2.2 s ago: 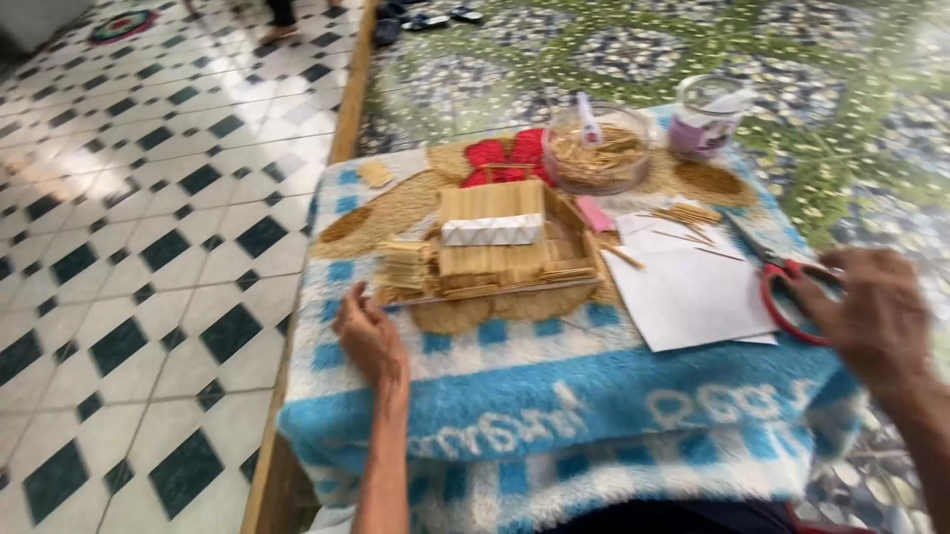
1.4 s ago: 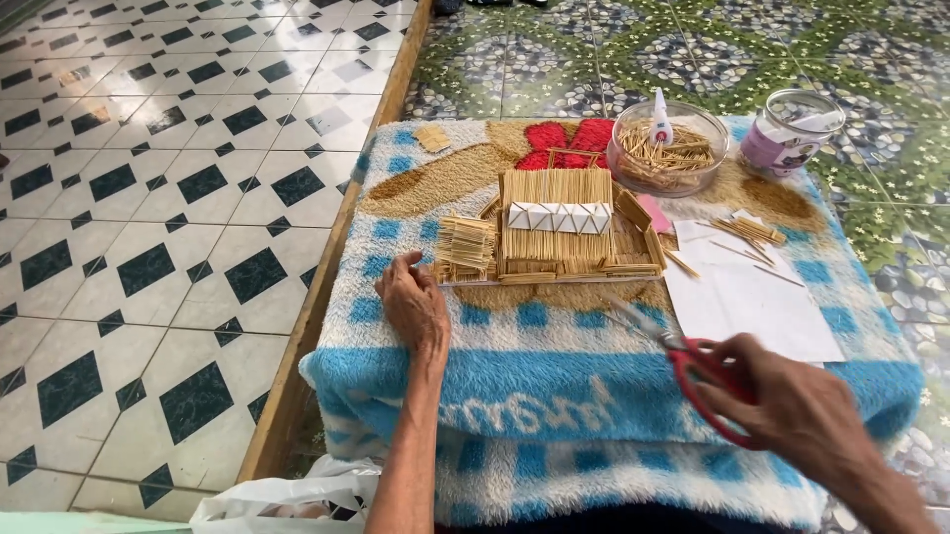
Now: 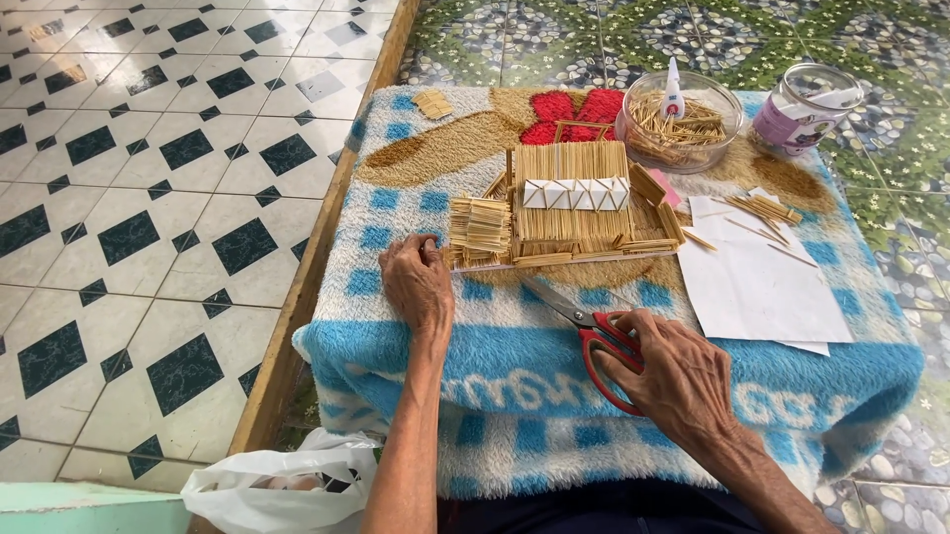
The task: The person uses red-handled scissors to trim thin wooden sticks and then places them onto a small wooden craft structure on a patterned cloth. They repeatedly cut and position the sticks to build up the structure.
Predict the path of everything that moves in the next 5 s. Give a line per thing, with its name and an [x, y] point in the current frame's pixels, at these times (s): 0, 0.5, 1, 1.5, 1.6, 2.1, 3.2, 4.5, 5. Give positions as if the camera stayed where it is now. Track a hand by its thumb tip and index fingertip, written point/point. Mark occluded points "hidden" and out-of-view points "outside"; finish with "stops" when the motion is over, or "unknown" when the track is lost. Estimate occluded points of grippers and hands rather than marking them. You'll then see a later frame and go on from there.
red-handled scissors: [594, 323] [592, 324] [589, 329] [581, 336] [580, 334] [581, 332] [631, 274] [610, 275] [613, 280]
left hand: [427, 242]/[432, 243] [432, 242]/[434, 245] [435, 242]/[439, 255] [444, 245]/[442, 255] [444, 245]/[442, 255] [445, 247]/[445, 253] [441, 248]/[439, 254] [452, 247]/[443, 254] [451, 248]/[441, 256]
right hand: [600, 357]/[620, 321] [601, 354]/[624, 329] [591, 358]/[618, 331] [576, 364]/[614, 354] [574, 361]/[613, 355] [574, 358]/[607, 356] [643, 302]/[655, 263] [626, 269]/[626, 263] [620, 273]/[632, 274]

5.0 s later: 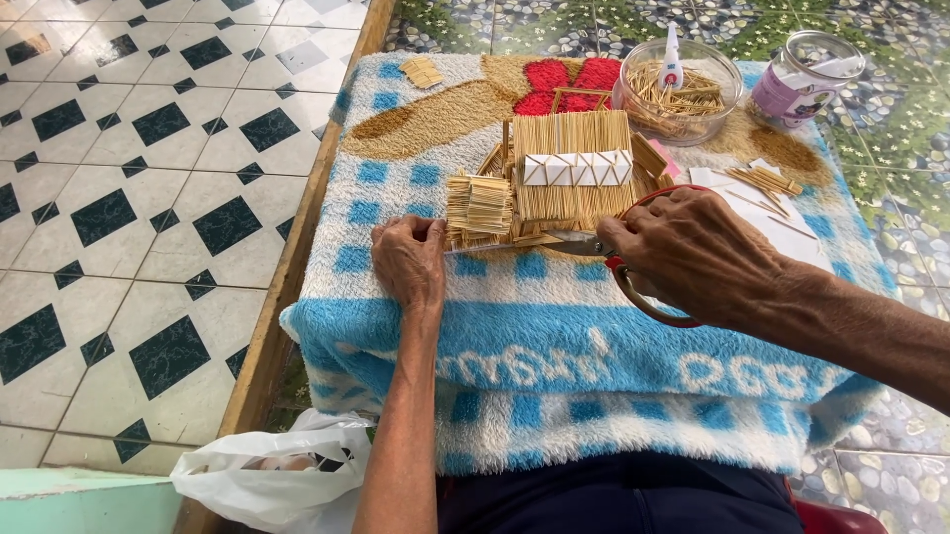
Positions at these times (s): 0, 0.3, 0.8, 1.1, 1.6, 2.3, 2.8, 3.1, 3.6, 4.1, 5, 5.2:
red-handled scissors: [610, 251] [609, 253] [615, 249] [620, 248] [616, 261] [614, 276] [614, 271] [615, 268] [620, 266] [633, 268] [661, 274] [654, 277]
left hand: [442, 221]/[431, 229] [443, 221]/[432, 228] [443, 221]/[434, 229] [441, 220]/[434, 226] [438, 220]/[433, 227] [440, 221]/[434, 226] [439, 222]/[435, 228] [437, 219]/[434, 226] [435, 220]/[431, 225] [435, 221]/[433, 225] [421, 214]/[426, 218] [413, 235]/[426, 222]
right hand: [617, 243]/[629, 244] [624, 248]/[623, 241] [635, 254]/[632, 249] [627, 254]/[635, 242] [616, 290]/[646, 256] [612, 315]/[642, 285] [609, 314]/[642, 284] [610, 312]/[643, 281] [615, 310]/[643, 278] [621, 312]/[644, 280] [657, 299]/[655, 268] [657, 306]/[651, 277]

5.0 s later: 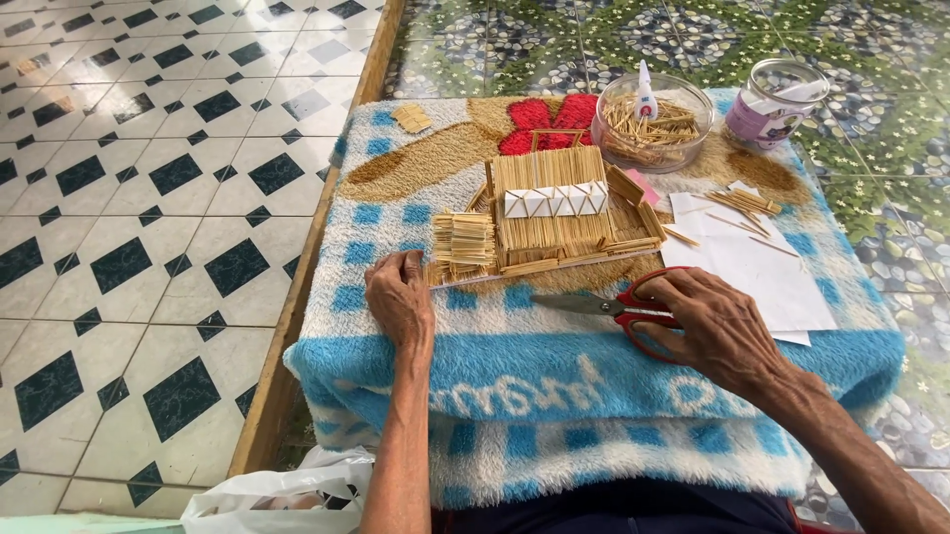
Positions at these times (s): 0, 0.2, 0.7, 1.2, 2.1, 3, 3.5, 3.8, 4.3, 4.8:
left hand: [412, 254]/[417, 257] [405, 274]/[417, 262] [468, 294]/[425, 255] [467, 290]/[429, 257] stops
right hand: [638, 326]/[635, 296] [641, 333]/[634, 304] [640, 331]/[636, 303] [642, 331]/[636, 303] [567, 301]/[552, 285] [544, 289]/[536, 274] [540, 275]/[538, 270] [537, 273]/[540, 279] [538, 271]/[543, 280] [535, 265]/[542, 278]

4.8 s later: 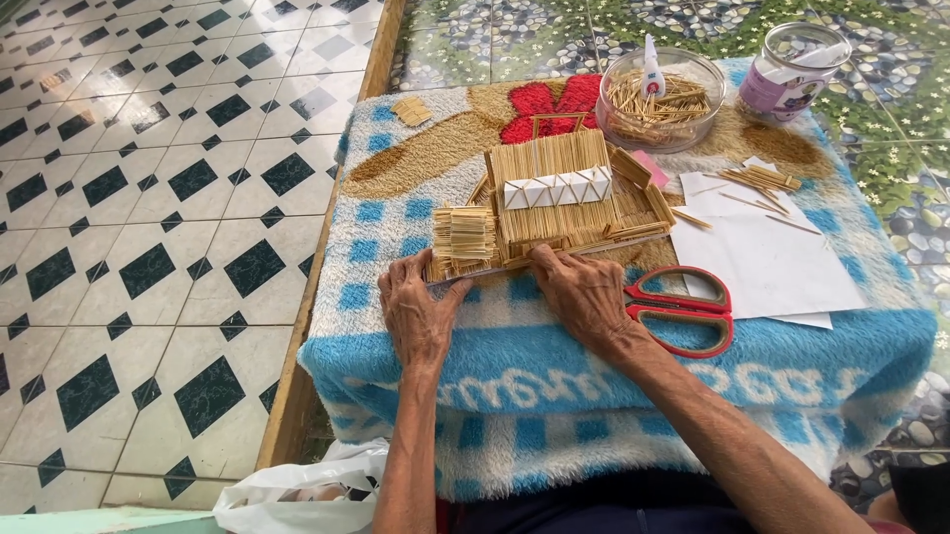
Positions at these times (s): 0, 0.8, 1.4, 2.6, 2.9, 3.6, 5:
red-handled scissors: [635, 303] [626, 299] [643, 293] [591, 261] [580, 258] [568, 258] [565, 259]
right hand: [537, 259]/[545, 272] [669, 318]/[676, 289] [704, 323]/[675, 279] [632, 270]/[630, 231] [619, 268]/[624, 227] [608, 245]/[591, 231] [596, 257]/[601, 236]

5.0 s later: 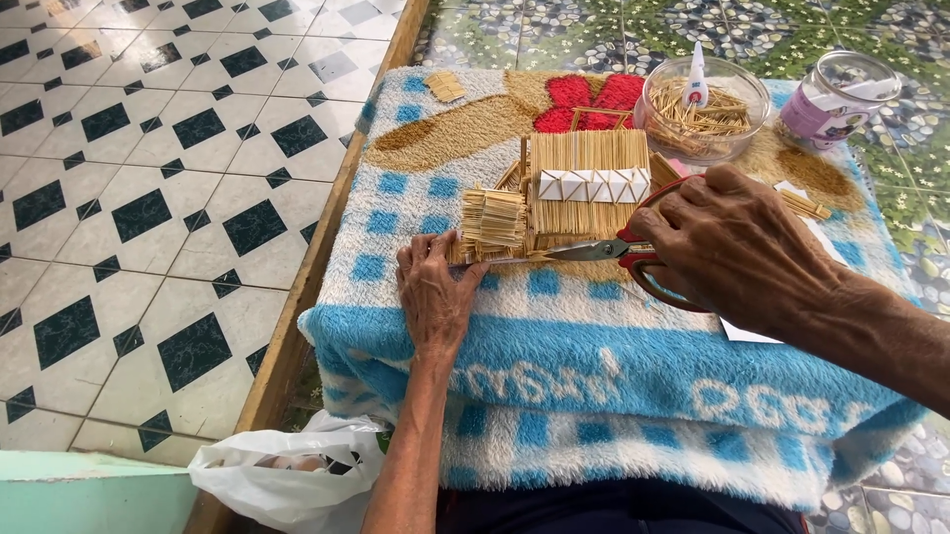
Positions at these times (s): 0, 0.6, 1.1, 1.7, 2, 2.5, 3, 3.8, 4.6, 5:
red-handled scissors: [623, 249] [609, 244] [604, 249] [601, 255] [604, 255] [649, 248] [650, 262] [625, 250] [626, 260] [628, 265]
right hand: [636, 255]/[645, 234] [619, 243]/[627, 218] [615, 248]/[629, 225] [617, 252]/[621, 233] [631, 246]/[627, 233] [677, 269]/[681, 227] [673, 282]/[687, 243] [639, 251]/[651, 235] [646, 265]/[643, 256] [646, 263]/[650, 261]

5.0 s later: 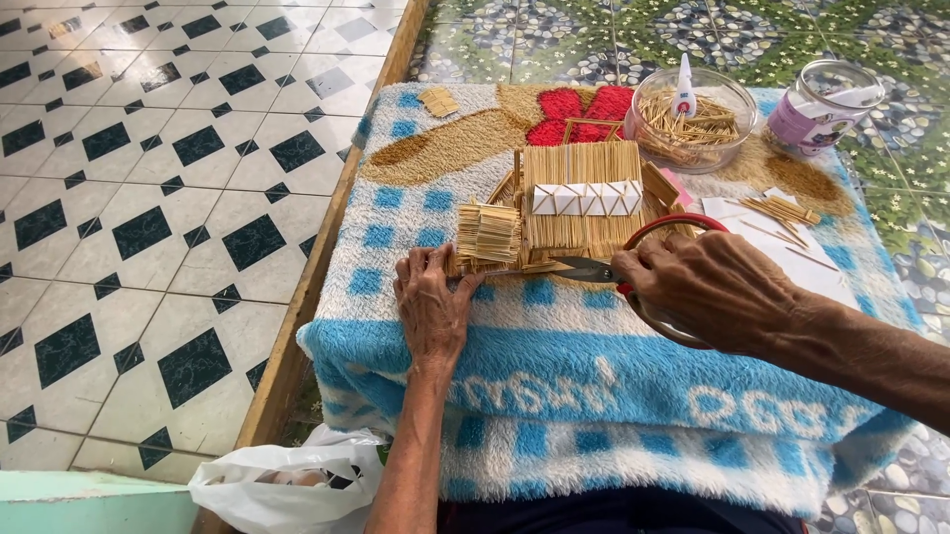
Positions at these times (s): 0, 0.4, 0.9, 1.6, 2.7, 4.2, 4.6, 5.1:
red-handled scissors: [619, 274] [618, 277] [623, 287] [633, 295] [685, 325] [658, 306] stops
left hand: [483, 272]/[452, 248] [483, 272]/[453, 249] [482, 273]/[453, 251] [481, 274]/[456, 251] [566, 280]/[560, 251] [560, 280]/[565, 255] [561, 278]/[565, 259] [568, 273]/[570, 259]
right hand: [636, 273]/[640, 270] [638, 275]/[642, 274] [634, 291]/[644, 287] [651, 313]/[661, 287] [707, 365]/[709, 324] [669, 339]/[685, 309] stops

